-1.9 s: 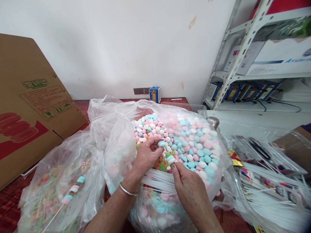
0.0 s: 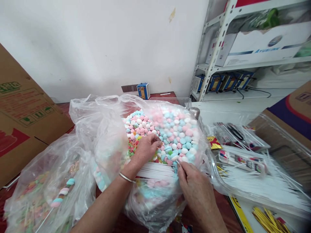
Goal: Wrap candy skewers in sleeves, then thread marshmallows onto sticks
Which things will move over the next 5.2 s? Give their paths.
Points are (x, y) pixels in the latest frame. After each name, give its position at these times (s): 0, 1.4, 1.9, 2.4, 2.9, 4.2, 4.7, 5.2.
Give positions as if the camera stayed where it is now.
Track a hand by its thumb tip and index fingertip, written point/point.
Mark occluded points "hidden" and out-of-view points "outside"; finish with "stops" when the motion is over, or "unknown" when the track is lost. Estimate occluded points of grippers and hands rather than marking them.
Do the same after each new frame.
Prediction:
blue marshmallow skewer with green gummies: (173, 156) (172, 154) (168, 154) (164, 151) (155, 153) (170, 141) (177, 142) (169, 159)
blue and white marshmallow: (169, 150) (167, 148) (163, 147) (160, 145) (152, 147) (167, 138) (176, 137) (167, 154)
blue and white marshmallow: hidden hidden hidden hidden hidden (162, 146) (165, 148) (152, 140)
left hand: (160, 142)/(161, 144) (163, 142)/(162, 143) (160, 141)/(158, 142) (155, 137)/(155, 139) (150, 135)/(155, 144) (162, 147)/(164, 143) (166, 151)/(166, 144) (156, 142)/(152, 138)
right hand: (180, 167)/(178, 171) (177, 164)/(175, 170) (172, 164)/(168, 171) (168, 161)/(163, 166) (164, 167)/(158, 169) (174, 148)/(173, 148) (165, 149)/(166, 145) (169, 167)/(166, 171)

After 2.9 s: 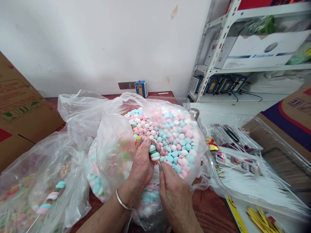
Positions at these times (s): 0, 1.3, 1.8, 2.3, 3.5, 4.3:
blue marshmallow skewer with green gummies: (155, 155) (170, 142) (178, 143) (169, 161) (163, 159) (159, 162)
blue and white marshmallow: (153, 149) (166, 139) (177, 138) (167, 156) (162, 156) (157, 158)
blue and white marshmallow: hidden (162, 148) (165, 150) (152, 141) (156, 145) (151, 144)
left hand: (151, 137)/(156, 146) (162, 149)/(163, 144) (167, 154)/(166, 146) (156, 144)/(152, 139) (156, 149)/(159, 143) (154, 143)/(151, 138)
right hand: (164, 170)/(158, 171) (173, 149)/(172, 149) (166, 151)/(166, 147) (170, 170)/(166, 174) (163, 166)/(160, 178) (158, 174)/(153, 166)

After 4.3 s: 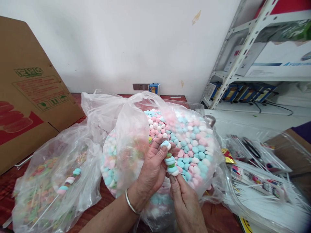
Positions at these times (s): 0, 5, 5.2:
blue marshmallow skewer with green gummies: (171, 165) (56, 186) (56, 186)
large translucent plastic bag: (131, 136) (143, 146) (118, 147)
blue and white marshmallow: (170, 161) (58, 184) (58, 184)
blue and white marshmallow: (166, 146) (68, 174) (68, 174)
left hand: (169, 145)/(165, 140) (169, 163)/(164, 139) (123, 151)/(116, 140)

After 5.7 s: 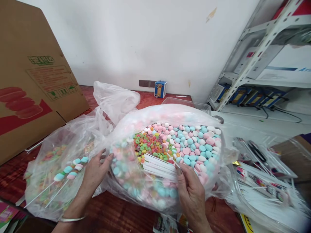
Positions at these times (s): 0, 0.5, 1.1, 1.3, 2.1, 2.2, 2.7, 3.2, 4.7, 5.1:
white skewer stick: (175, 162) (169, 155) (156, 156) (158, 155) (194, 166) (195, 166) (197, 164) (195, 159) (181, 163) (179, 168)
large translucent plastic bag: (117, 142) (121, 135) (122, 131) (136, 123) stops
blue marshmallow: hidden hidden hidden hidden hidden hidden hidden (186, 155) (172, 149) (174, 151)
left hand: (111, 153)/(106, 148) (135, 140)/(137, 132) (133, 144)/(131, 137) (119, 134)/(119, 128) (160, 129)/(165, 127) (162, 127)/(167, 127) (180, 141)/(186, 141) (183, 151)/(183, 148) (176, 153)/(171, 148) (175, 155)/(172, 149)
right hand: (179, 173)/(176, 166) (173, 166)/(167, 160) (166, 167)/(164, 167) (163, 166)/(161, 164) (199, 172)/(191, 169) (198, 173)/(191, 172) (199, 171)/(192, 171) (189, 161)/(186, 152) (186, 178)/(179, 168) (181, 178)/(170, 177)

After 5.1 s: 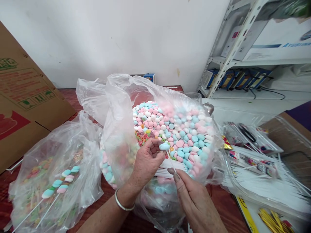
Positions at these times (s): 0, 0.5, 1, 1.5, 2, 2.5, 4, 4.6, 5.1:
white skewer stick: (172, 163) (172, 164) (162, 144) (161, 143) (163, 148) (169, 149) (191, 142) (186, 147) (176, 150)
blue marshmallow: (165, 147) (171, 160) (159, 142) (159, 140) (160, 143) (168, 146) (189, 135) (183, 139) (177, 150)
blue and white marshmallow: hidden hidden hidden hidden hidden hidden (182, 143) (177, 146) (168, 141)
left hand: (167, 151)/(163, 145) (170, 166)/(173, 159) (147, 136)/(150, 138) (147, 132)/(147, 134) (157, 137)/(154, 132) (163, 147)/(168, 141) (183, 146)/(180, 138) (181, 152)/(178, 141) (173, 144)/(168, 140)
right hand: (174, 175)/(164, 174) (172, 170)/(167, 178) (170, 151)/(167, 153) (165, 147)/(164, 152) (166, 153)/(161, 155) (171, 154)/(166, 158) (185, 143)/(182, 143) (179, 150)/(177, 146) unknown

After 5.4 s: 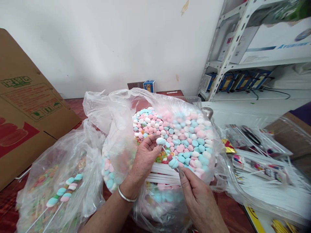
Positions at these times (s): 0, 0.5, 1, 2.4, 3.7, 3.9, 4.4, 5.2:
white skewer stick: (171, 157) (172, 159) (171, 159) (165, 149) (167, 150) (168, 151) (166, 151) (156, 160)
blue marshmallow: (173, 163) (174, 161) (172, 160) (165, 148) (167, 150) (169, 151) (166, 151) (155, 158)
blue and white marshmallow: (161, 141) (163, 144) (164, 148) (159, 139) (162, 142) (163, 142) (161, 142) (151, 149)
left hand: (163, 144)/(161, 137) (166, 147)/(165, 141) (163, 152)/(168, 145) (156, 135)/(159, 136) (159, 135)/(161, 135) (160, 136)/(162, 135) (161, 135)/(160, 136) (152, 137)/(155, 145)
right hand: (180, 173)/(172, 168) (179, 172)/(171, 167) (176, 169)/(170, 168) (170, 158)/(166, 157) (173, 158)/(172, 167) (174, 159)/(171, 167) (170, 159)/(166, 167) (165, 170)/(159, 171)

